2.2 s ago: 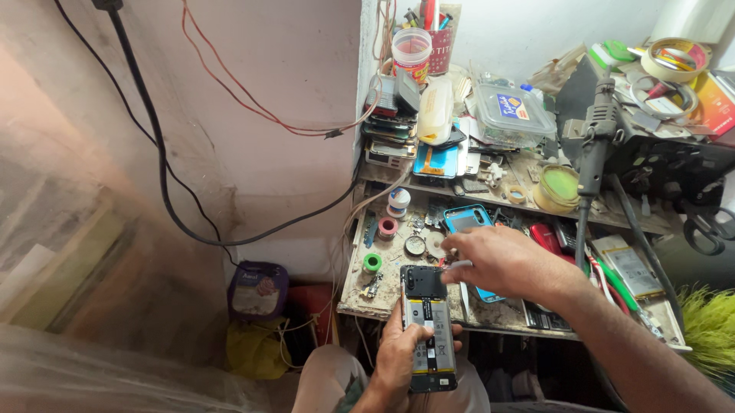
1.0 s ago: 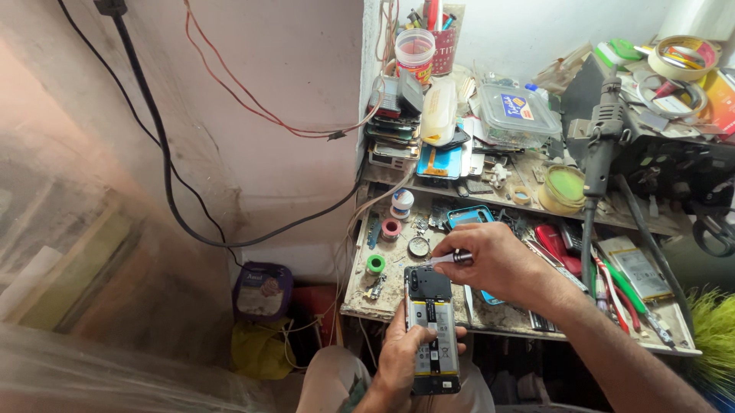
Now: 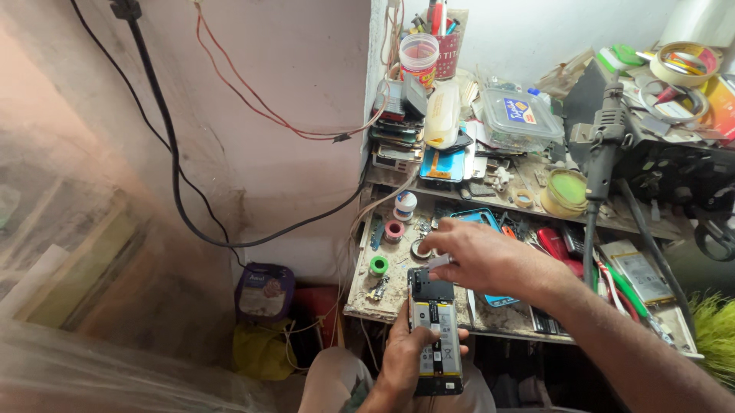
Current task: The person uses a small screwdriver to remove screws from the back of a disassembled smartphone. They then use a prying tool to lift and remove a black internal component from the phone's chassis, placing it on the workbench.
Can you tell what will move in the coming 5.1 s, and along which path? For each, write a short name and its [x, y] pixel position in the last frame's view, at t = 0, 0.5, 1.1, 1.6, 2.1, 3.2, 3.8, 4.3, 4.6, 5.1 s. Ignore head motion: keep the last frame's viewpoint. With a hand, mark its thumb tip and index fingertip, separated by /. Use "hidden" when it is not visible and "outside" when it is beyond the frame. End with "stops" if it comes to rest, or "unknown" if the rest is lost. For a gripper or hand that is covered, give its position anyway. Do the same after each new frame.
small silver screwdriver: [439, 262] [439, 261] [438, 263] [437, 265] [438, 263] [495, 247] [505, 253] [462, 287] stops
right hand: [433, 277]/[419, 251] [428, 271]/[430, 263] [425, 273]/[451, 273] [429, 284]/[422, 260] [424, 283]/[419, 248] [491, 257]/[482, 244] [499, 250]/[503, 244] [444, 311]/[434, 270] [446, 310]/[433, 270] [447, 308]/[439, 279]

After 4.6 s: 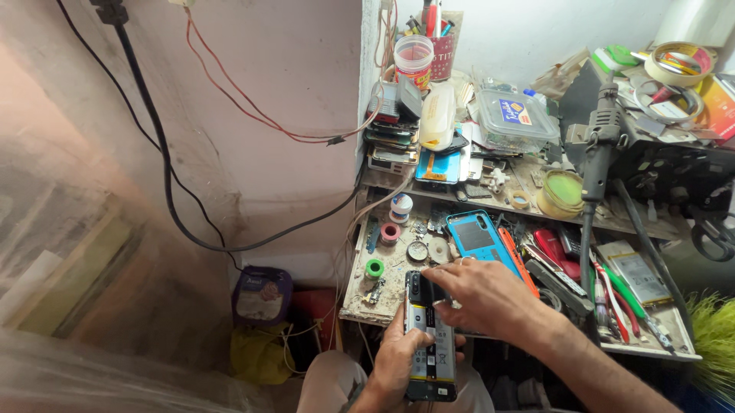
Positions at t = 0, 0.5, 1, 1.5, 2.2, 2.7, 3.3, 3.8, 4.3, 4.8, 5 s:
small silver screwdriver: [457, 287] [457, 286] [458, 285] [451, 291] [453, 284] [445, 294] [438, 295] [439, 295] [454, 279] stops
right hand: [441, 311]/[428, 271] [442, 309]/[434, 280] [441, 314]/[437, 271] [437, 310]/[440, 274] [443, 297]/[438, 272] [434, 309]/[429, 288] [433, 311]/[427, 288] [433, 309]/[424, 289] [437, 295]/[436, 272] [423, 307]/[422, 269] [423, 308]/[422, 270]

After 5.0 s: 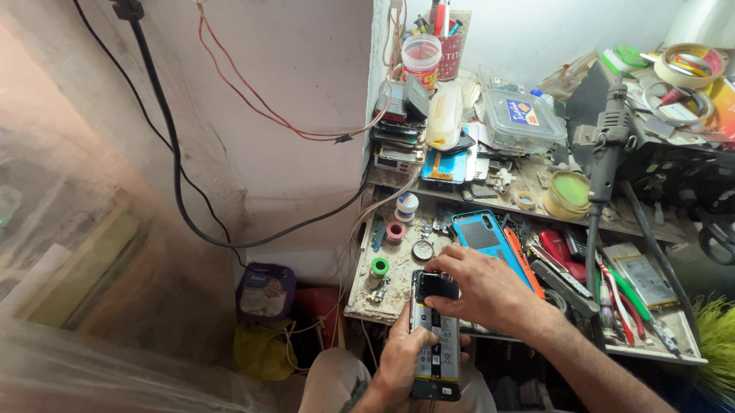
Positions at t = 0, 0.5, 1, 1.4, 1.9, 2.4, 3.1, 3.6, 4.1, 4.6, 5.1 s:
small silver screwdriver: [457, 277] [454, 277] [448, 278] [444, 277] [448, 275] [517, 250] [510, 249] [472, 282] [474, 268] [462, 281] [461, 275]
right hand: [429, 305]/[428, 268] [445, 288]/[440, 272] [439, 291]/[437, 274] [430, 293]/[425, 260] [442, 290]/[427, 271] [516, 254]/[509, 242] [505, 247]/[510, 241] [464, 295]/[454, 263] [467, 276]/[472, 263] [440, 310]/[437, 266] [442, 293]/[439, 260]

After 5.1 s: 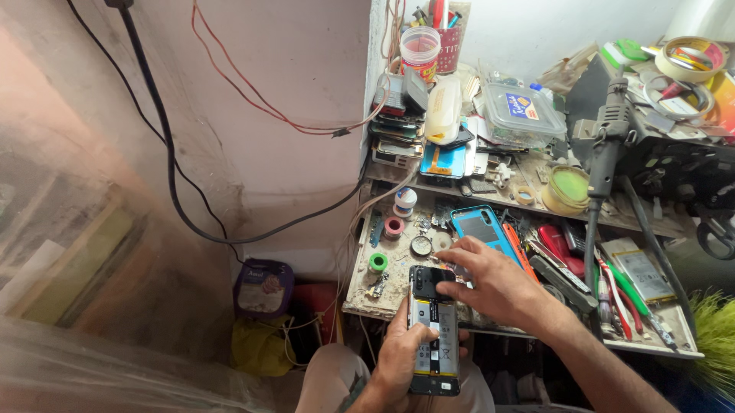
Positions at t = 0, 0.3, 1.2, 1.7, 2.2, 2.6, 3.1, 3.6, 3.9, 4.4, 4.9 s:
small silver screwdriver: [461, 272] [453, 289] [445, 291] [445, 289] [443, 290] [442, 290] [434, 292] [439, 288] [446, 285] [467, 279] [463, 278]
right hand: [441, 290]/[439, 257] [445, 303]/[443, 282] [435, 304]/[430, 288] [435, 302]/[432, 286] [436, 305]/[428, 286] [435, 304]/[428, 287] [430, 293]/[447, 288] [432, 299]/[428, 284] [443, 295]/[433, 280] [453, 309]/[446, 262] [438, 310]/[439, 265]

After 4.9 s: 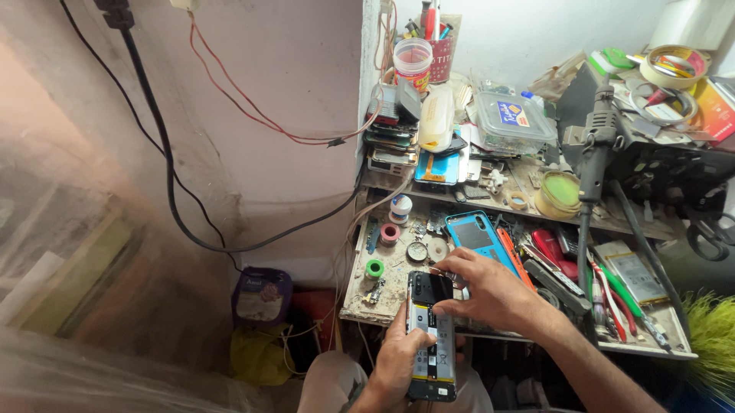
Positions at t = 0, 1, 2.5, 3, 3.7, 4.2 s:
small silver screwdriver: [458, 282] [468, 290] [453, 292] [446, 288] [488, 266] [505, 257]
right hand: [434, 314]/[434, 270] [457, 299]/[455, 288] [441, 309]/[432, 275] [438, 299]/[439, 284] [483, 281]/[477, 263] [500, 260]/[503, 255]

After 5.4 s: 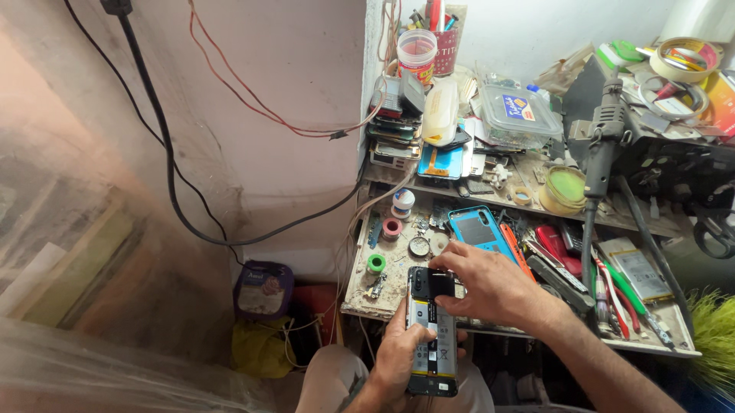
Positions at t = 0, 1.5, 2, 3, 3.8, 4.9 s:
small silver screwdriver: hidden [530, 220] [524, 210] [462, 303] [458, 292] [466, 330]
black motherboard cover plate: [432, 283] [489, 236] stops
right hand: [438, 304]/[432, 263] [501, 229]/[498, 229] [505, 224]/[506, 220] [436, 308]/[436, 300] [434, 308]/[443, 300] [442, 330]/[445, 320]

